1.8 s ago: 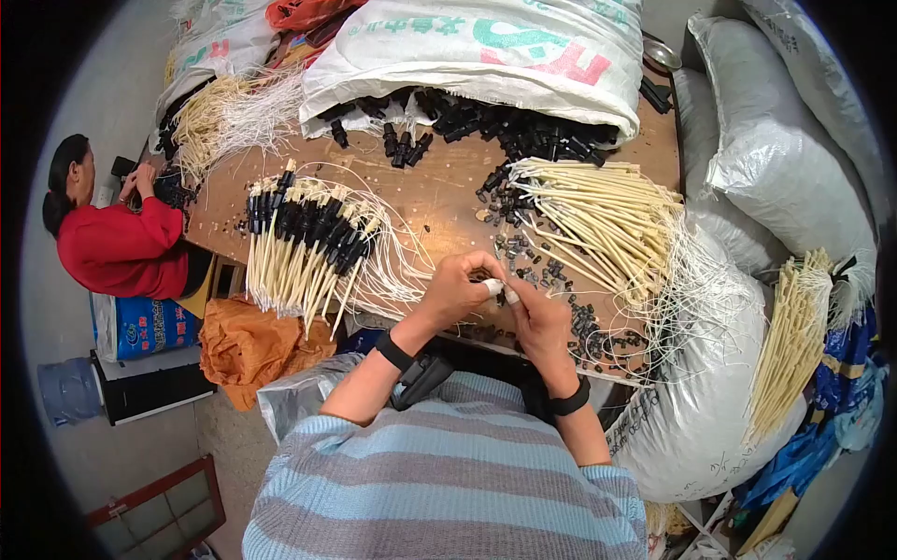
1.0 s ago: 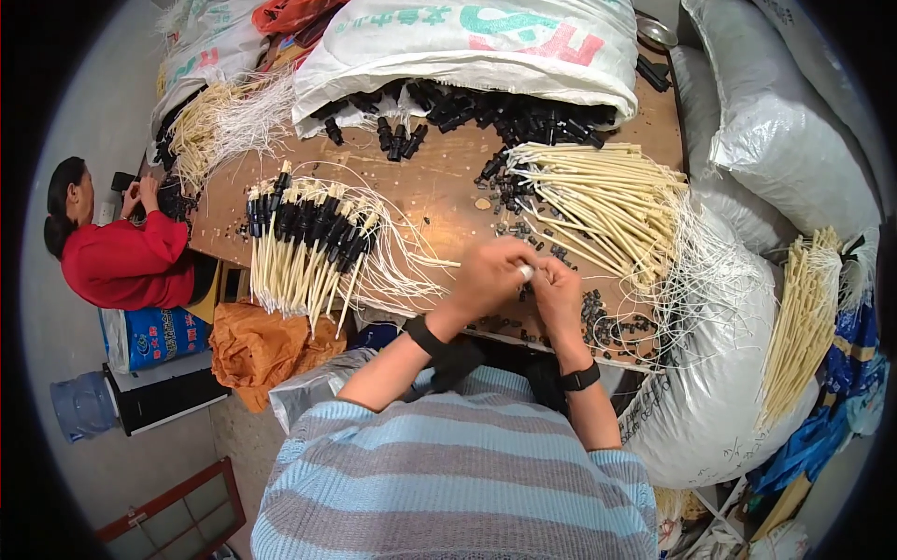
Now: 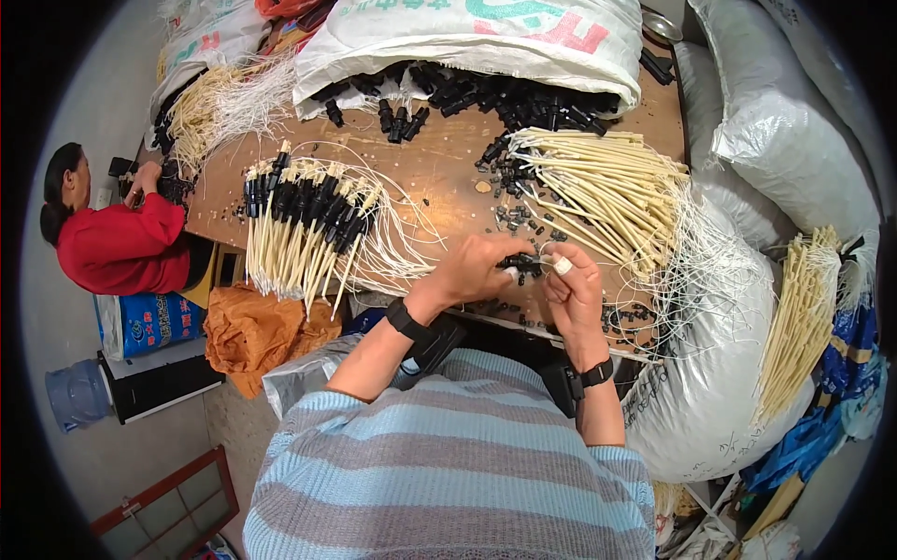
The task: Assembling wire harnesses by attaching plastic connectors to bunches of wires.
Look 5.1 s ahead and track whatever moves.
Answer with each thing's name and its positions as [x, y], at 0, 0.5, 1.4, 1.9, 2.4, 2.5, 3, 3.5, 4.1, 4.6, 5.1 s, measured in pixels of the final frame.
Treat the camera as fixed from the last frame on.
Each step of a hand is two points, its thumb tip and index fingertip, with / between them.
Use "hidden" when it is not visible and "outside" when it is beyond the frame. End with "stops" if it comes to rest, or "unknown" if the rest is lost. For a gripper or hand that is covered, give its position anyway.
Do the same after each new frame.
cream rod with black connector and string: [516, 262] [497, 256] [470, 264] [379, 252] [285, 196] hidden hidden hidden hidden hidden hidden
cream rod with white string: hidden hidden hidden hidden hidden hidden [565, 230] [517, 214] [509, 257] [482, 231] [459, 241]
black plastic connector: hidden hidden hidden hidden hidden hidden [487, 174] [461, 186] [477, 236] [491, 226] [483, 238]
left hand: [506, 269]/[529, 246] [493, 262]/[497, 238] [464, 257]/[483, 243] [419, 248]/[428, 230] [290, 197]/[277, 173] [318, 189]/[303, 155] [473, 171]/[494, 165] [457, 194]/[468, 176] [467, 230]/[490, 224] [485, 240]/[489, 229] [464, 246]/[484, 225]
right hand: [554, 256]/[548, 242] [537, 274]/[515, 247] [484, 268]/[486, 246] [437, 246]/[442, 223] [470, 249]/[471, 231] [479, 265]/[481, 239] [604, 257]/[607, 250] [554, 252]/[554, 239] [538, 281]/[537, 266] [498, 271]/[503, 253] [516, 249]/[513, 242]

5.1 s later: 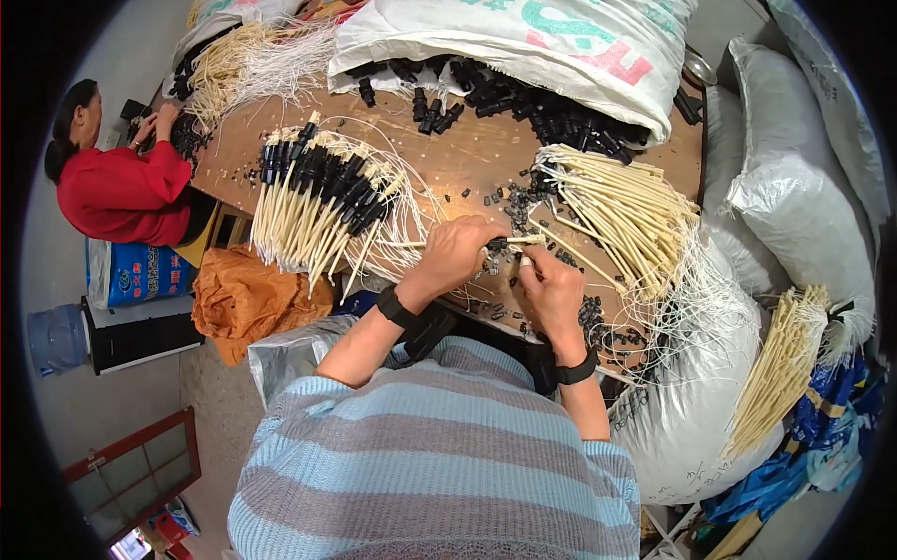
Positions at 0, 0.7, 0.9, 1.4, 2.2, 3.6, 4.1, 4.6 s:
cream rod with white string: [472, 242] [482, 259] [478, 270] [519, 263] [508, 261] hidden hidden hidden
black plastic connector: [496, 244] [499, 261] [499, 270] [527, 269] [523, 262] hidden hidden hidden
cream rod with white string: [576, 255] [576, 255] [576, 255] [576, 255] [576, 255] [557, 236] [529, 232] [518, 247]
black plastic connector: hidden hidden hidden hidden hidden [481, 177] [480, 198] [509, 248]
left hand: [477, 248]/[499, 231] [491, 252]/[502, 245] [486, 235]/[493, 216] [519, 250]/[525, 238] [509, 267]/[528, 249] [469, 177]/[483, 162] [477, 210]/[497, 176] [508, 264]/[523, 253]
right hand: [527, 260]/[525, 252] [511, 266]/[511, 252] [517, 267]/[515, 258] [533, 255]/[529, 257] [551, 263]/[545, 253] [591, 264]/[595, 261] [565, 273]/[566, 258] [556, 254]/[561, 258]

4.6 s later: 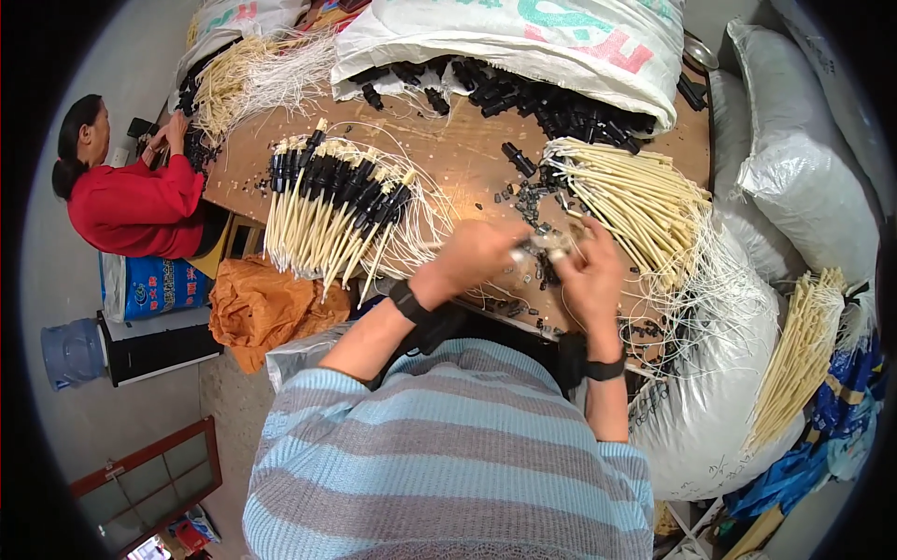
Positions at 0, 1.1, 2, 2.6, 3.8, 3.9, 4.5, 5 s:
cream rod with white string: [530, 242] [500, 260] [490, 275] [499, 259] [501, 248] [496, 247] [353, 214] hidden
black plastic connector: [521, 244] [512, 258] [508, 274] [531, 261] [521, 250] [521, 250] [368, 186] hidden
left hand: [521, 261]/[536, 248] [496, 254]/[525, 236] [508, 265]/[521, 266] [491, 204]/[508, 184] [514, 258]/[529, 241] [514, 257]/[529, 241] [377, 200]/[368, 172] [505, 175]/[519, 162]
right hand: [569, 247]/[574, 251] [528, 261]/[526, 247] [520, 272]/[516, 266] [550, 257]/[547, 257] [548, 271]/[544, 251] [546, 269]/[544, 251] [535, 251]/[541, 228] [622, 247]/[628, 246]

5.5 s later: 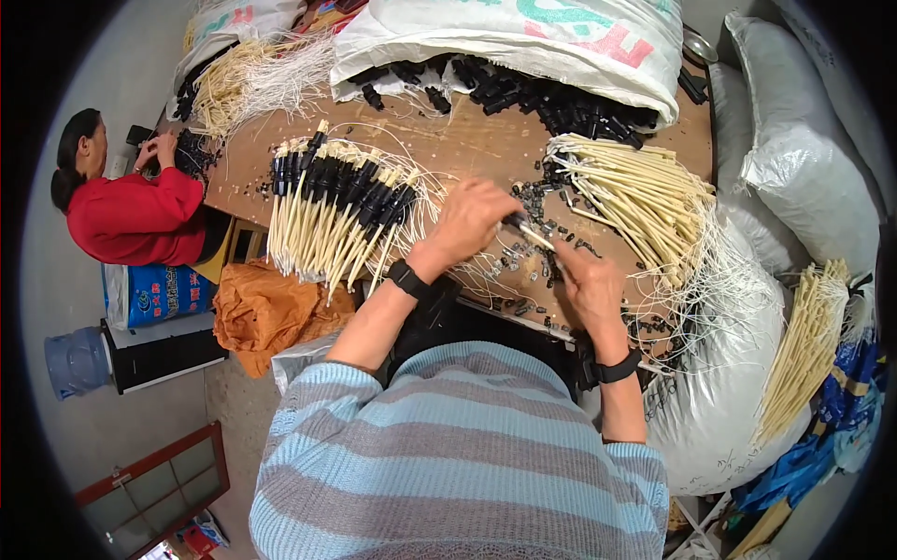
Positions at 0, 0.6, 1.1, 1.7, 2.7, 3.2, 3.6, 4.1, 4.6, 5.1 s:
cream rod with white string: [537, 238] [475, 222] [483, 241] [503, 261] [515, 260] [529, 257] [553, 267] [522, 260] [497, 253] [404, 210]
black plastic connector: [512, 218] [482, 215] [509, 234] [519, 258] [544, 261] [546, 258] [551, 264] [552, 265] [534, 252] [421, 200]
left hand: [498, 215]/[516, 203] [492, 225]/[491, 219] [497, 242]/[517, 225] [512, 257]/[534, 237] [505, 195]/[508, 181] [540, 229]/[555, 220] [534, 248]/[549, 239] [536, 266]/[556, 248] [524, 258]/[536, 242] [423, 202]/[424, 191]
right hand: [562, 263]/[556, 239] [595, 261]/[589, 262] [543, 259]/[540, 246] [535, 265]/[535, 254] [559, 257]/[558, 253] [564, 255]/[560, 251] [560, 253]/[561, 241] [572, 255]/[569, 246] [552, 273]/[549, 251] [540, 250]/[543, 234]

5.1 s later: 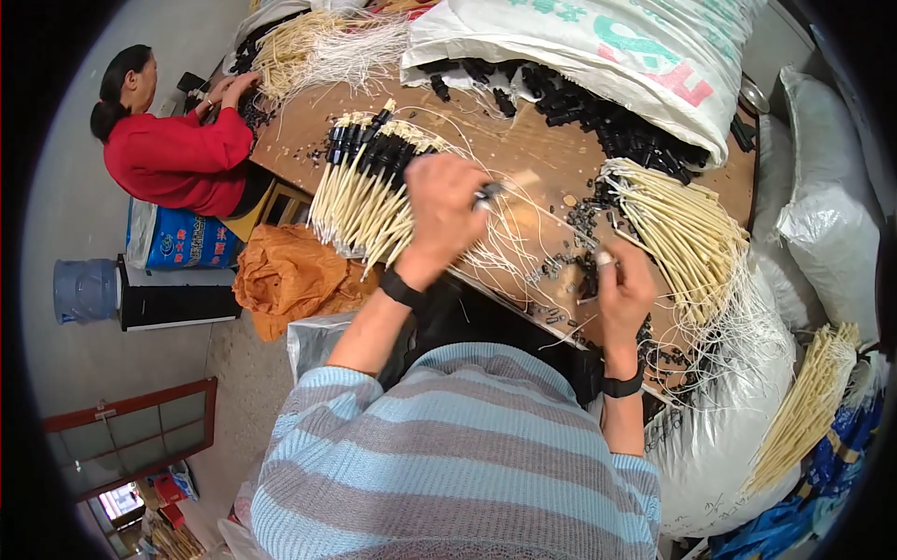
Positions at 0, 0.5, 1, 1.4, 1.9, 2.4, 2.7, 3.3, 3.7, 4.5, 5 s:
cream rod with white string: [469, 197] hidden hidden hidden [438, 239] stops
black plastic connector: [486, 192] hidden hidden hidden [475, 219] stops
cream rod with white string: hidden hidden [634, 261] [630, 254] [590, 256] [599, 280] [580, 250] [566, 249] [538, 247] [551, 274] [532, 284]
black plastic connector: hidden hidden [570, 190] [560, 189] [554, 214] [562, 246] [573, 251] [572, 247] [564, 250] [566, 280] [553, 288]
left hand: [482, 196]/[485, 185] [560, 133]/[573, 112] [544, 194]/[559, 195] [555, 200]/[564, 178] [549, 219]/[568, 203] [554, 241]/[575, 242] [566, 253]/[582, 244] [573, 266]/[581, 255] [547, 254]/[571, 240] [568, 267]/[576, 268] [553, 222]/[564, 206]
right hand: [583, 263]/[590, 248] [601, 275]/[610, 256] [669, 281]/[673, 279] [655, 271]/[663, 267] [611, 281]/[612, 265] [616, 301]/[634, 273] [643, 290]/[646, 294] [586, 283]/[591, 264] [594, 275]/[595, 265] [578, 283]/[578, 266] [579, 280]/[578, 275]

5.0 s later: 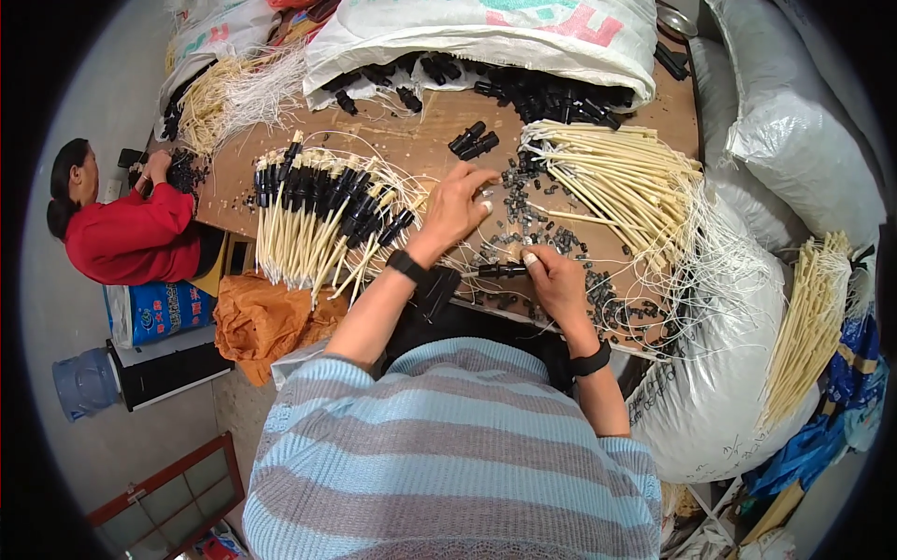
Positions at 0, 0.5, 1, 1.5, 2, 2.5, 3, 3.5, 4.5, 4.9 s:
cream rod with white string: [479, 272] [488, 269] [489, 268] [496, 251] [497, 240] [532, 255] [526, 257] [513, 250] [470, 248] [493, 251]
black plastic connector: [502, 270] [507, 267] [507, 267] [532, 254] [532, 253] [533, 253] [525, 254] [533, 253] [510, 248] [511, 249]
left hand: [485, 204]/[491, 185] [500, 253]/[504, 248] [501, 253]/[508, 249] [490, 201]/[498, 189] [524, 238]/[535, 219] [524, 244]/[536, 226] [515, 237]/[527, 228] [520, 251]/[539, 229] [503, 253]/[515, 232] [509, 251]/[521, 236]
right hand: [527, 256]/[526, 250] [522, 258]/[520, 250] [519, 264]/[512, 253] [548, 248]/[545, 247] [537, 241]/[532, 235] [541, 244]/[539, 237] [536, 252]/[534, 242] [557, 253]/[549, 241] [538, 255]/[539, 246] [535, 255]/[538, 251]

